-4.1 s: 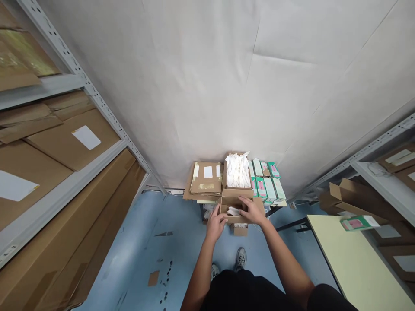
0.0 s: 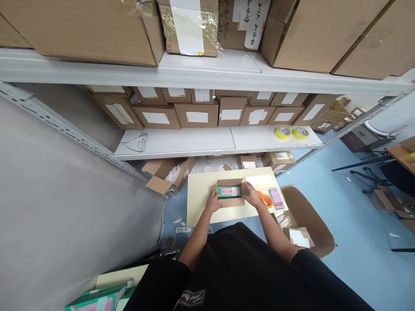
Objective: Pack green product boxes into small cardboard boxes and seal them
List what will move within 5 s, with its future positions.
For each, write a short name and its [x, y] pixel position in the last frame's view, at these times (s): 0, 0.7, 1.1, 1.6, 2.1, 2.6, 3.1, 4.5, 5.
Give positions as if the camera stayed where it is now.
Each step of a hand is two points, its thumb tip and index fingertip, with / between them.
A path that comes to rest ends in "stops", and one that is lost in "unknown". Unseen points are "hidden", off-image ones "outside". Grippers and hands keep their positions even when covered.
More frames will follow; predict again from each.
small cardboard box: [230, 193] [240, 195] [248, 215] [230, 299] outside outside outside outside [244, 216]
green product box: [229, 192] [232, 195] [237, 212] [217, 268] outside outside outside [213, 297] [232, 211]
white wrapped packets: hidden hidden hidden hidden hidden outside outside outside [239, 211]
left hand: [222, 207]/[220, 193] [231, 204]/[231, 202] [240, 228]/[240, 225] [228, 305]/[226, 297] outside outside outside outside [233, 229]/[233, 225]
right hand: [243, 196]/[243, 183] [252, 193]/[248, 182] [256, 203]/[250, 194] [229, 259]/[218, 252] outside outside outside [235, 290]/[223, 280] [259, 210]/[254, 198]

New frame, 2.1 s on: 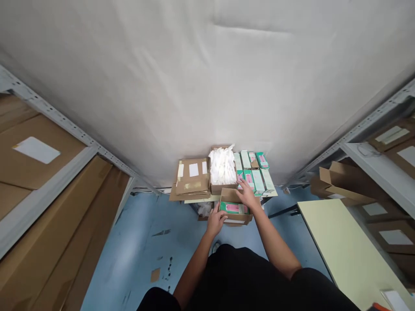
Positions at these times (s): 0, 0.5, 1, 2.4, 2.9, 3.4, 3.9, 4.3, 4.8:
small cardboard box: [234, 207] [214, 200] [217, 198] [299, 213] [369, 241] [363, 237] [353, 237] [353, 240] [352, 235]
green product box: [233, 208] [214, 201] [216, 199] [298, 216] [366, 241] [362, 234] [355, 235] [355, 239] [355, 233]
white wrapped packets: hidden [217, 169] [224, 171] [300, 213] [372, 243] [366, 236] [359, 236] [359, 239] [359, 234]
left hand: [224, 217]/[227, 215] [208, 210]/[211, 208] [208, 208]/[211, 206] [282, 218]/[283, 217] [343, 234]/[344, 235] [340, 226]/[341, 230] [342, 219]/[341, 213] [326, 223]/[342, 229] [332, 222]/[343, 226]
right hand: [236, 190]/[235, 181] [209, 171]/[214, 165] [222, 171]/[220, 171] [326, 226]/[327, 215] [404, 273]/[413, 269] [391, 261]/[399, 261] [379, 269]/[394, 277] [365, 256]/[375, 263] [352, 247]/[359, 249]

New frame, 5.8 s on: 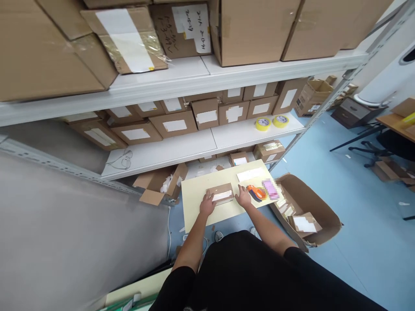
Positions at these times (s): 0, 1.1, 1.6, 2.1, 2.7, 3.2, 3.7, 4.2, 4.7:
orange and blue tape dispenser: [256, 193] [255, 188] [235, 186] [230, 191] [233, 188] [233, 186] [236, 184] [229, 188] [228, 190]
left hand: [215, 202]/[214, 194] [220, 197]/[220, 190] [224, 197]/[223, 191] [217, 187]/[218, 183] [226, 182]/[227, 184] [220, 183]/[222, 185] [205, 184]/[207, 184] [203, 194]/[205, 193] unknown
right hand: [236, 195]/[237, 185] [253, 194]/[255, 190] [236, 194]/[236, 185] [230, 196]/[231, 190] [233, 192]/[234, 188] [233, 189]/[238, 187] [234, 186]/[240, 184] [228, 191]/[236, 189] [227, 193]/[233, 190]

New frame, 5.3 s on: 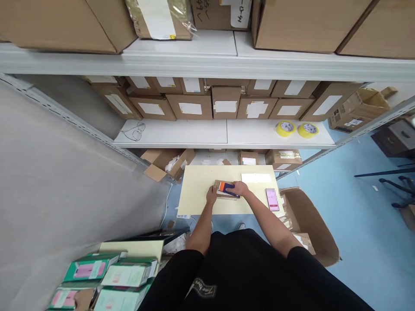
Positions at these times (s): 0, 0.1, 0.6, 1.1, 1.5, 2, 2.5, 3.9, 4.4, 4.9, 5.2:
small cardboard box: [226, 191] [229, 192] [239, 190] [226, 186] [217, 186] [231, 192] [221, 187] [233, 191] [217, 186] stops
orange and blue tape dispenser: [228, 187] [231, 188] [262, 192] [245, 186] [227, 185] [246, 192] [239, 191] [262, 199] [224, 186] [237, 187] [243, 187]
left hand: [215, 186]/[216, 186] [219, 186]/[217, 185] [228, 186]/[227, 186] [214, 182]/[212, 182] [214, 178]/[212, 178] [227, 184]/[226, 186] [211, 180]/[211, 182] [225, 186]/[223, 184] [208, 177]/[209, 178] [210, 181]/[208, 178] [210, 181]/[208, 179]
right hand: [226, 190]/[232, 188] [229, 189]/[236, 188] [262, 194]/[269, 194] [242, 188]/[250, 189] [221, 185]/[230, 186] [246, 194]/[254, 196] [236, 191]/[244, 193] [261, 199]/[269, 201] [220, 188]/[228, 187] [233, 189]/[241, 187] [240, 189]/[247, 185]

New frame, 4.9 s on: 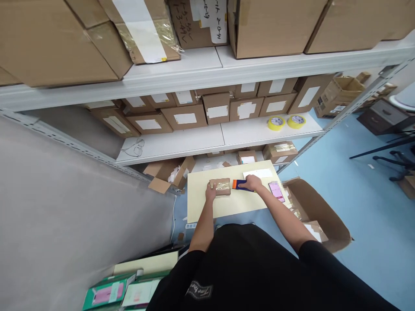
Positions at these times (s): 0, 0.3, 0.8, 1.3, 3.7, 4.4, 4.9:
small cardboard box: [220, 187] [220, 186] [219, 187] [219, 187] [227, 178] stops
orange and blue tape dispenser: [241, 185] [246, 184] [245, 189] [255, 191] stops
white shipping label: [265, 173] [265, 173] [265, 173] [265, 173] [264, 166] [269, 168] [276, 162]
left hand: [214, 183]/[212, 182] [214, 183]/[212, 182] [212, 185]/[209, 183] [213, 183]/[210, 182] [252, 180]/[251, 177] [255, 172]/[252, 171] [258, 163]/[254, 164]
right hand: [237, 186]/[245, 184] [244, 186]/[250, 181] [241, 189]/[244, 187] [246, 193]/[247, 187] [262, 168]/[264, 172] [269, 167]/[268, 169] [279, 164]/[278, 165]

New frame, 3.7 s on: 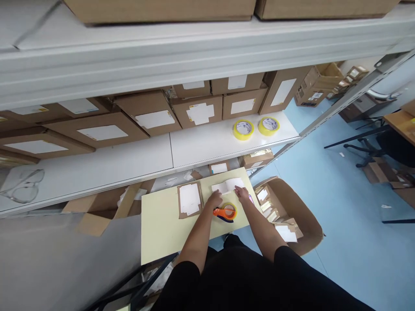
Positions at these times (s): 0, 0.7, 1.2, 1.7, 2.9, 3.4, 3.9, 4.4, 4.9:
white shipping label: [235, 184] [235, 196] [242, 189] [231, 193] [183, 215] [183, 238] [194, 235] [169, 229] [72, 266]
white label backing paper: hidden hidden hidden hidden hidden hidden hidden [184, 224] [141, 232]
left hand: [223, 198]/[223, 193] [223, 197]/[219, 195] [224, 188]/[220, 187] [220, 184]/[222, 187] [189, 216]/[189, 208] [191, 225]/[193, 220] [195, 224]/[197, 220] [159, 222]/[164, 217] [80, 260]/[93, 252]
right hand: [234, 184]/[237, 188] [237, 193]/[238, 192] [249, 187]/[249, 187] [238, 189]/[237, 187] [199, 226]/[199, 225] [194, 232]/[197, 228] [199, 224]/[202, 224] [193, 218]/[198, 219] [143, 228]/[150, 220]

